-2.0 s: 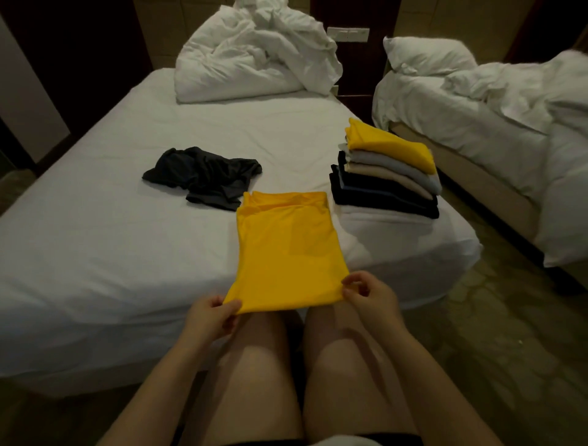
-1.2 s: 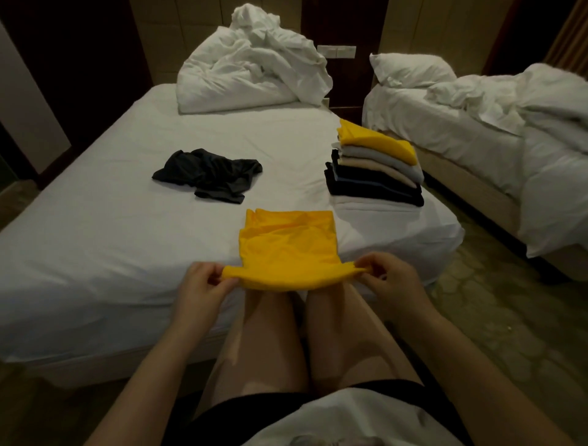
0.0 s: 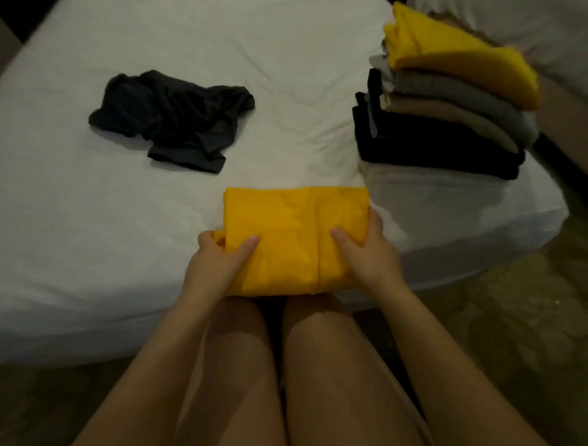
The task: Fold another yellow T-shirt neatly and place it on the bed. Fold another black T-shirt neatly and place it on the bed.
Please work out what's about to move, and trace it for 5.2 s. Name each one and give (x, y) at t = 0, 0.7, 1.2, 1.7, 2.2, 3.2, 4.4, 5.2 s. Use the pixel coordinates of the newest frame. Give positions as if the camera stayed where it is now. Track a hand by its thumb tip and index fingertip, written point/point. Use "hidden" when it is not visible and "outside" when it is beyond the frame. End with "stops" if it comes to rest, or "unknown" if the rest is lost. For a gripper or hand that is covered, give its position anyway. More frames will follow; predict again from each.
yellow T-shirt: (294, 240) outside (445, 69) (479, 40) stops
black printed T-shirt: (175, 116) (175, 116) (175, 116) (175, 116) (175, 116) (171, 115) (195, 242) (349, 256)
left hand: (250, 233)/(216, 228) outside (412, 45)/(397, 31) outside outside (173, 162)/(169, 152) (133, 266)/(145, 236) unknown
right hand: (335, 226)/(367, 202) outside (493, 68)/(523, 43) outside outside (194, 137)/(197, 135) (332, 208)/(318, 179) unknown

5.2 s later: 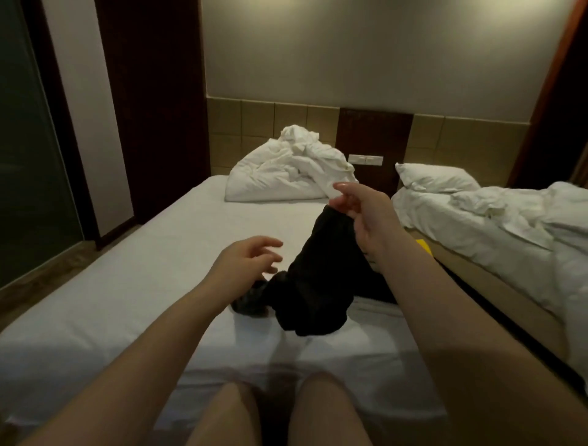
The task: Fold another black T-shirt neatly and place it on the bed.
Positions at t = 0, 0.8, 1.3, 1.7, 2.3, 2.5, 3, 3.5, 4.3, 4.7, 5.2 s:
black printed T-shirt: (317, 280) (361, 302) (331, 275) (327, 273) (346, 268) (334, 257) (315, 277) (310, 282) (324, 269) (345, 251) (348, 255)
left hand: (269, 256)/(285, 245) (341, 186)/(354, 194) (382, 111)/(389, 127) (357, 119)/(355, 123) (331, 247)/(335, 245) (287, 216)/(290, 226) (259, 175)/(265, 183) (270, 188)/(268, 193) (270, 133)/(277, 140) (275, 81)/(284, 84) (277, 78)/(291, 89)
right hand: (336, 187)/(332, 187) (392, 151)/(388, 151) (383, 126)/(394, 139) (345, 141)/(337, 145) (375, 99)/(368, 104) (420, 100)/(417, 100) (396, 147)/(391, 150) (406, 145)/(396, 150) (438, 108)/(430, 123) (457, 70)/(447, 83) (483, 29)/(465, 51)

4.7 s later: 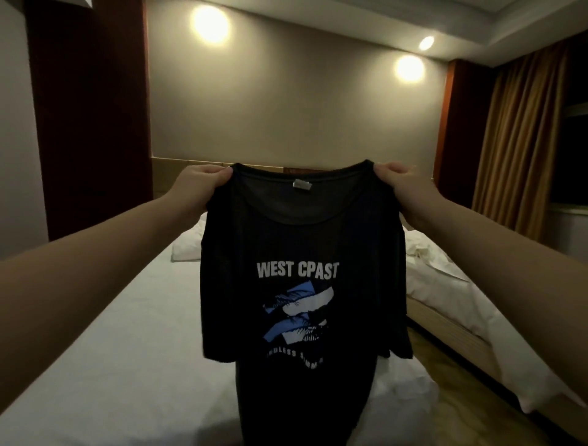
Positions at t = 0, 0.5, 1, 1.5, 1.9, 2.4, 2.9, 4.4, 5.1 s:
black printed T-shirt: (303, 308) (307, 312) (303, 317) (271, 359) (244, 438) (277, 424) (300, 409) (293, 313) (267, 300)
left hand: (233, 168)/(241, 169) (236, 168)/(249, 178) (242, 178)/(244, 189) (250, 234)/(259, 236) (244, 302)/(256, 306) (278, 303)/(289, 295) (310, 302)/(323, 296) (229, 261)/(233, 260) (170, 239)/(172, 240)
right hand: (370, 164)/(365, 173) (381, 141)/(373, 152) (374, 188)/(377, 196) (289, 239)/(280, 238) (245, 312)/(232, 309) (279, 295)/(270, 305) (304, 293)/(308, 286) (286, 209)/(293, 199) (260, 181)/(273, 180)

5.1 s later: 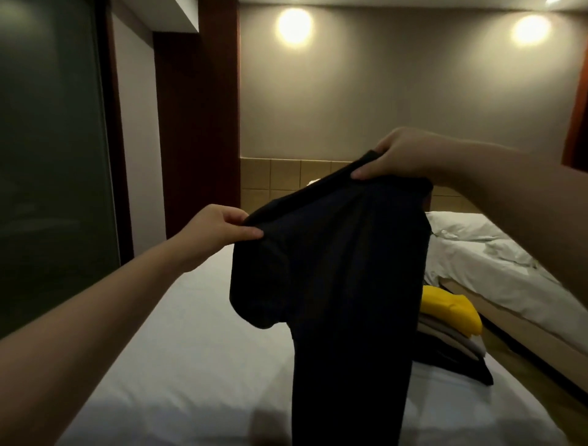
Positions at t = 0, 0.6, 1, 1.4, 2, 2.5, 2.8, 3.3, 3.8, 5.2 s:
black printed T-shirt: (351, 299) (344, 287) (367, 315) (342, 302) (331, 244) (330, 199) (331, 157) (320, 333) (311, 369) (321, 396)
left hand: (261, 231)/(262, 232) (307, 313)/(319, 308) (326, 333)/(331, 329) (249, 223)/(258, 224) (273, 191)/(271, 193) (285, 157)/(284, 158) (286, 137)/(288, 137) (240, 325)/(247, 324) (233, 399)/(239, 405) outside
right hand: (348, 174)/(361, 173) (339, 149)/(342, 142) (359, 179)/(360, 171) (398, 173)/(396, 164) (364, 164)/(363, 165) (354, 132)/(357, 130) (372, 114)/(373, 111) (356, 300)/(355, 296) (348, 391)/(346, 386) outside

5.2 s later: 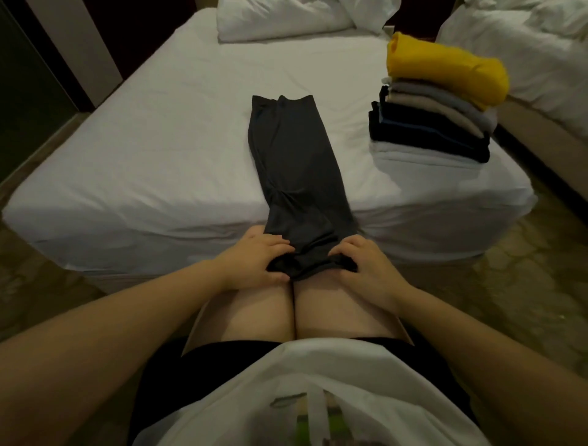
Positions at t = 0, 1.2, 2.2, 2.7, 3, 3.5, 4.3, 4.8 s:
black printed T-shirt: (300, 184) (294, 195) (293, 175) (299, 187) (298, 185) (300, 206) (300, 206) (301, 200)
left hand: (292, 279)/(297, 245) (249, 277)/(271, 271) (254, 127)/(246, 126) (261, 109)/(258, 115) (251, 102)/(254, 106) (252, 107)/(238, 112) (277, 264)/(289, 254) (271, 268)/(274, 261)
right hand: (331, 270)/(327, 256) (339, 281)/(339, 279) (290, 116)/(290, 124) (306, 105)/(314, 99) (310, 98)/(311, 101) (313, 116)/(322, 105) (325, 260)/(318, 234) (342, 271)/(336, 268)

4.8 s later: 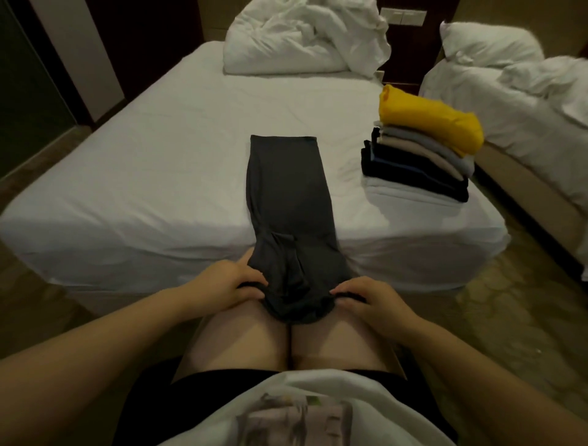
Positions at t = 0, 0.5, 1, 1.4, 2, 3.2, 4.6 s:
black printed T-shirt: (294, 225) (303, 238) (310, 230) (298, 241) (298, 257) (298, 244) (286, 225)
left hand: (268, 293)/(269, 285) (270, 292)/(269, 299) (265, 188)/(266, 197) (258, 144)/(263, 150) (274, 163)/(276, 163) (263, 178)/(255, 177) (239, 266)/(246, 245)
right hand: (334, 298)/(328, 295) (355, 290)/(357, 303) (353, 179)/(350, 182) (313, 124)/(312, 127) (308, 148)/(307, 150) (313, 167)/(330, 153) (335, 257)/(328, 251)

